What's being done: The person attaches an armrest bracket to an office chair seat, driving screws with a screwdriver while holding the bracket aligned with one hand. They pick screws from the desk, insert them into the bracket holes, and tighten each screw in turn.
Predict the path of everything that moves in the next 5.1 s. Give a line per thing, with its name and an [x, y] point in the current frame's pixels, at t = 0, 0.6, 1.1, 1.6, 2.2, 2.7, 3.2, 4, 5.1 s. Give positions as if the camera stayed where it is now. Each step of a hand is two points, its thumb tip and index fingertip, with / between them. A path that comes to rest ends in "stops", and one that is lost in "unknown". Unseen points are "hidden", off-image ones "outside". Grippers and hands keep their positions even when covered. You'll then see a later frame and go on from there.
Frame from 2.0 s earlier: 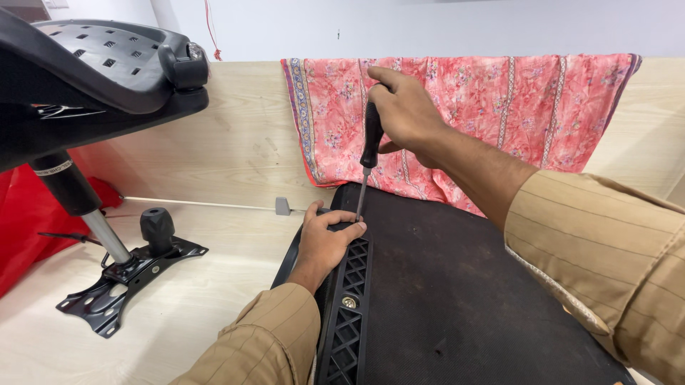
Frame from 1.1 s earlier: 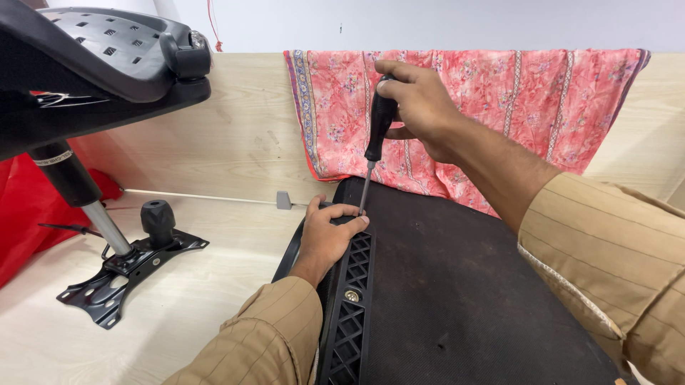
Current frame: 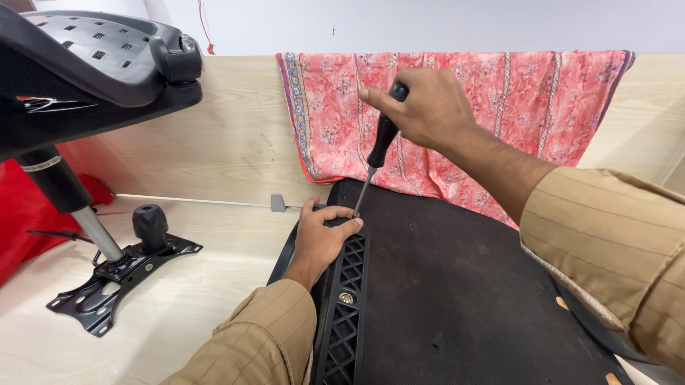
black-handled screwdriver: [379, 151] [367, 149] [370, 149] [368, 149] [365, 148] [370, 148] [366, 147] [371, 149] [376, 149]
right hand: [367, 99]/[405, 109] [362, 95]/[363, 76] [353, 87]/[376, 66] [354, 98]/[368, 83] [361, 92]/[359, 67] [352, 98]/[386, 112] [367, 77]/[362, 72] [375, 102]/[372, 75] [369, 95]/[382, 100]

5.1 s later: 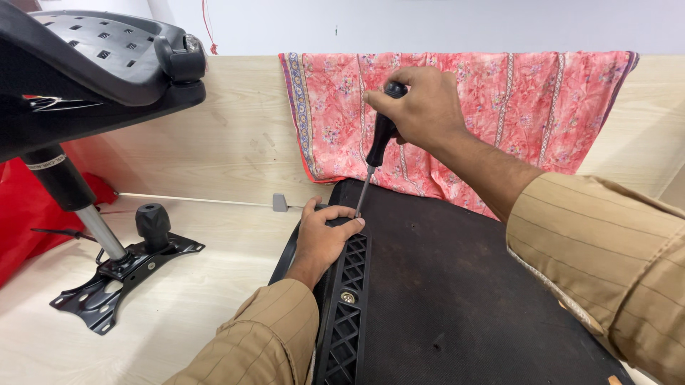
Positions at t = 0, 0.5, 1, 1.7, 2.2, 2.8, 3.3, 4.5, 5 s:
right hand: [372, 96]/[384, 100] [383, 93]/[384, 74] [378, 103]/[410, 108] [372, 99]/[380, 75] [379, 86]/[371, 76] [363, 92]/[375, 88] [377, 102]/[388, 86] [379, 86]/[378, 68] [365, 95]/[389, 104]

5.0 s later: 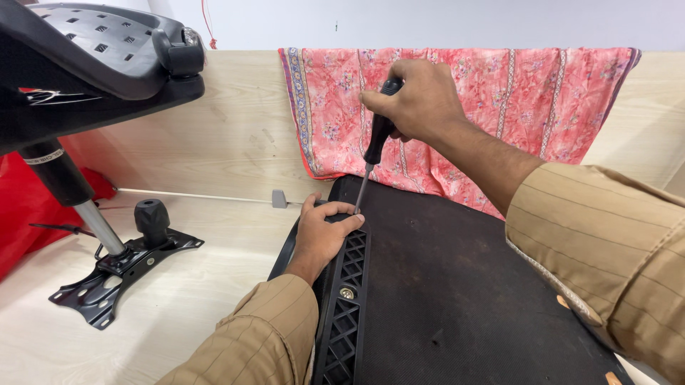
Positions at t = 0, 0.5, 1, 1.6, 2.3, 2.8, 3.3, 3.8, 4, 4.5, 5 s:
right hand: [365, 91]/[389, 99] [378, 91]/[372, 74] [363, 91]/[397, 103] [363, 98]/[383, 94] [371, 84]/[373, 75] [377, 86]/[385, 89] [357, 92]/[373, 81] [374, 86]/[363, 72] [360, 86]/[358, 80] [357, 89]/[386, 103] [369, 102]/[366, 80]

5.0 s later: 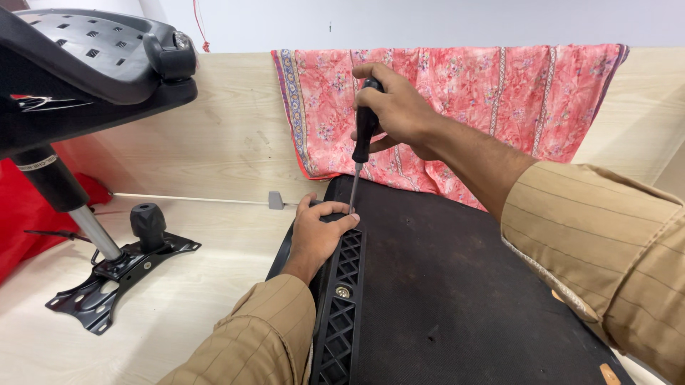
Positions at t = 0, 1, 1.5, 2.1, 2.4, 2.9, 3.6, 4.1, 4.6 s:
left hand: [355, 219]/[347, 210] [356, 221]/[348, 211] [357, 224]/[348, 212] [357, 225]/[336, 197] [356, 222]/[290, 207] [363, 238]/[358, 242] [363, 235]/[355, 238] [362, 231]/[352, 238] [360, 228]/[352, 236]
right hand: [362, 102]/[359, 80] [357, 97]/[381, 106] [362, 83]/[359, 71] [362, 84]/[372, 67] [360, 96]/[366, 79] [369, 91]/[364, 77] [385, 104]/[391, 74] [359, 108]/[378, 77] [371, 87]/[367, 70]

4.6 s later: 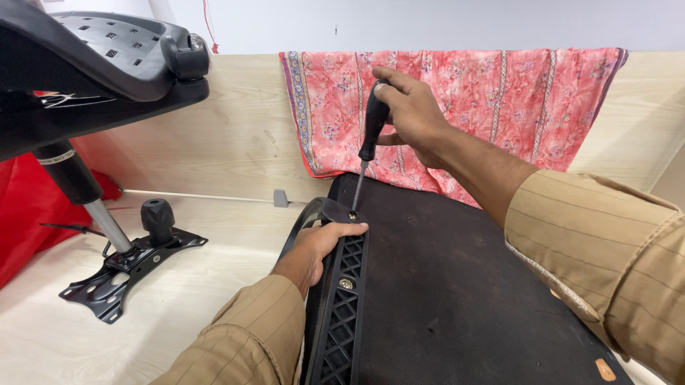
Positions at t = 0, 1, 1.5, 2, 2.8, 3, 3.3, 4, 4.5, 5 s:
black-handled screwdriver: [368, 145] [367, 147] [374, 149] [368, 148] [374, 149] [373, 149] [376, 150] [372, 150] [374, 150] [382, 152]
right hand: [377, 89]/[374, 72] [369, 97]/[370, 75] [363, 105]/[385, 74] [373, 101]/[368, 78] [386, 96]/[379, 76] [372, 95]/[375, 83] [365, 97]/[391, 106] [373, 96]/[378, 80] [385, 93]/[377, 77] [375, 99]/[404, 109]

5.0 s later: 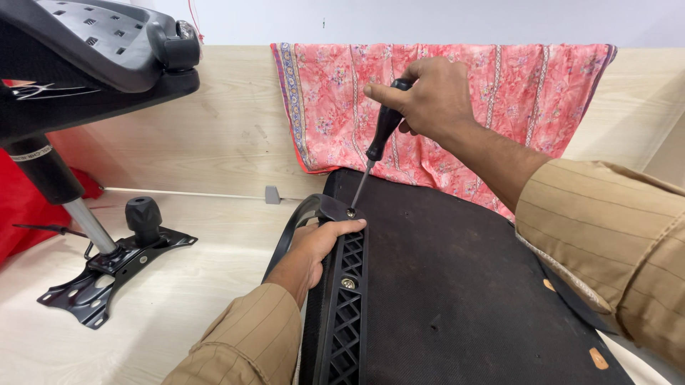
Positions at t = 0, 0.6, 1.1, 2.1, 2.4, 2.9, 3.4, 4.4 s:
right hand: [371, 91]/[400, 101] [361, 94]/[365, 77] [368, 95]/[379, 67] [361, 92]/[378, 96] [371, 82]/[361, 62] [377, 98]/[394, 85] [396, 92]/[382, 69] [371, 78]/[368, 82]

